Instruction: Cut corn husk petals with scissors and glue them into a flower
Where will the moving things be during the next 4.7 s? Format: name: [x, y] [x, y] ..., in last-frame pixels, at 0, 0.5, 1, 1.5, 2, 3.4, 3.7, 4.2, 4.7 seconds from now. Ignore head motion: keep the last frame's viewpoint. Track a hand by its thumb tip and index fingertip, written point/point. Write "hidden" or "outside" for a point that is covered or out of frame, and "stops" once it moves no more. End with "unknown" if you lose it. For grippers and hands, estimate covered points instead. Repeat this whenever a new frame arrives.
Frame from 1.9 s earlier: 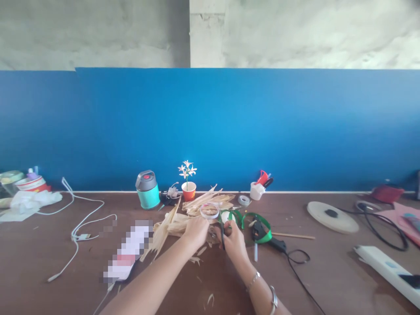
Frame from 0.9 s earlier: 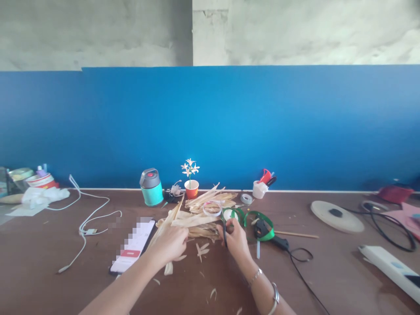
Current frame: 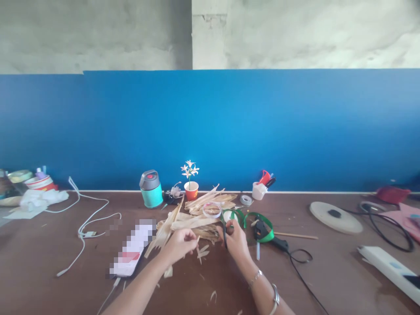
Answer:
black-handled scissors: [224, 231] [229, 229] [226, 229] [222, 235] [222, 235] [213, 237] [222, 229] [220, 231] [218, 235]
long pointed corn husk: [165, 228] [165, 228] [169, 224] [171, 219] [169, 216] [175, 219] [188, 222] [186, 218] [189, 209]
small corn husk petal: [198, 240] [197, 245] [193, 253] stops
left hand: [195, 243]/[195, 244] [193, 242]/[196, 244] [159, 222]/[165, 214] [164, 230]/[167, 215] [175, 218]/[176, 214] [181, 212]/[185, 216] [196, 216]/[197, 226] [203, 225]/[206, 229] [205, 228]/[205, 233]
right hand: [218, 227]/[226, 228] [222, 224]/[228, 224] [220, 224]/[225, 224] [214, 230]/[220, 228] [213, 230]/[218, 228] [205, 236]/[203, 238] [214, 226]/[215, 235] [210, 229]/[213, 237] [207, 232]/[211, 239]

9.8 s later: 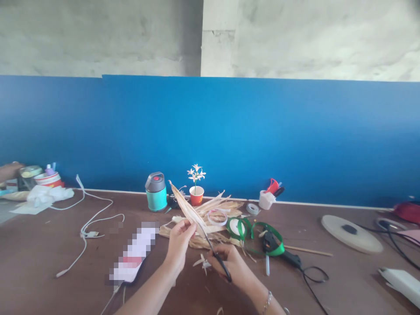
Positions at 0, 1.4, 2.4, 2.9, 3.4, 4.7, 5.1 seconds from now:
right hand: [203, 259]/[210, 265] [205, 262]/[209, 264] [206, 266]/[212, 269] stops

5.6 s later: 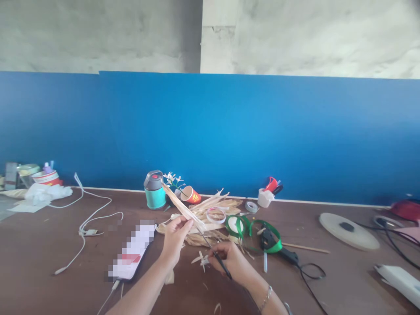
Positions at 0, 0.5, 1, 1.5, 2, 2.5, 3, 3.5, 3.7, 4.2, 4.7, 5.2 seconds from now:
long pointed corn husk: [183, 209] [179, 213] [183, 218] [187, 218] [187, 216] [188, 214] [184, 206] [188, 208] [191, 208] stops
left hand: [193, 220]/[193, 223] [195, 221]/[193, 227] [198, 224]/[197, 226] [200, 227]/[198, 229] [200, 227]/[198, 229] [200, 227]/[198, 229] [188, 217]/[188, 220] [192, 221]/[192, 221] [193, 223]/[194, 223] stops

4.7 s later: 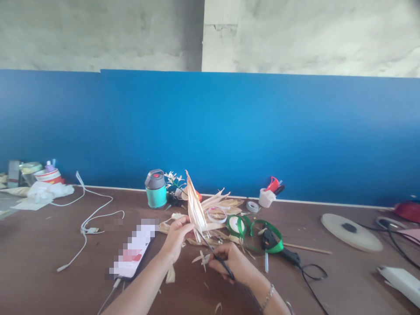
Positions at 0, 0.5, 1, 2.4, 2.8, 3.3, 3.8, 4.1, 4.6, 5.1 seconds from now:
black-handled scissors: [215, 255] [216, 257] [226, 241] [231, 241] [230, 243] [226, 245] hidden hidden hidden hidden
long pointed corn husk: [196, 208] [194, 209] [183, 205] [163, 235] stops
left hand: [196, 224]/[196, 225] [196, 225]/[197, 226] [190, 218]/[190, 222] [194, 257]/[198, 261] [201, 247]/[205, 247] [208, 247]/[209, 242] [198, 236]/[203, 245] [199, 237]/[199, 243] [197, 245]/[205, 233] [187, 239]/[192, 231]
right hand: [207, 264]/[209, 267] [208, 265]/[210, 266] [224, 246]/[227, 240] [231, 244]/[235, 237] [247, 219]/[218, 222] [231, 230]/[199, 237] [224, 239]/[204, 238] [222, 234]/[221, 247] [211, 218]/[209, 221] [185, 191]/[184, 191]

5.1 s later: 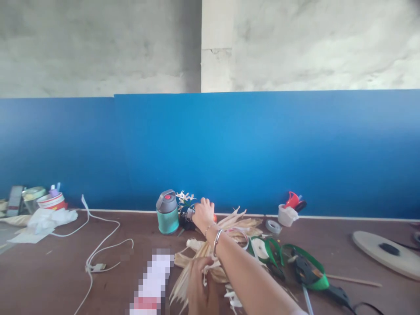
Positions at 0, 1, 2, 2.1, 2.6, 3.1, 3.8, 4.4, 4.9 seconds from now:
corn husk flower sprig: [185, 200] [221, 190] [220, 195] [218, 193] [221, 193] [214, 191] [213, 191] [195, 197] [195, 197]
left hand: [207, 273]/[212, 262] [209, 275]/[215, 267] [210, 274]/[218, 269] [210, 274]/[218, 269] [209, 274]/[217, 269] [209, 274]/[217, 269] [210, 274]/[217, 270] [210, 274]/[217, 270] [210, 272]/[214, 264]
right hand: [197, 212]/[195, 211] [220, 202]/[218, 203] [220, 216]/[217, 215] [219, 213]/[216, 213] [215, 208]/[215, 210] [211, 204]/[208, 206] [210, 209]/[210, 206] [205, 207]/[204, 206] [214, 213]/[209, 207]

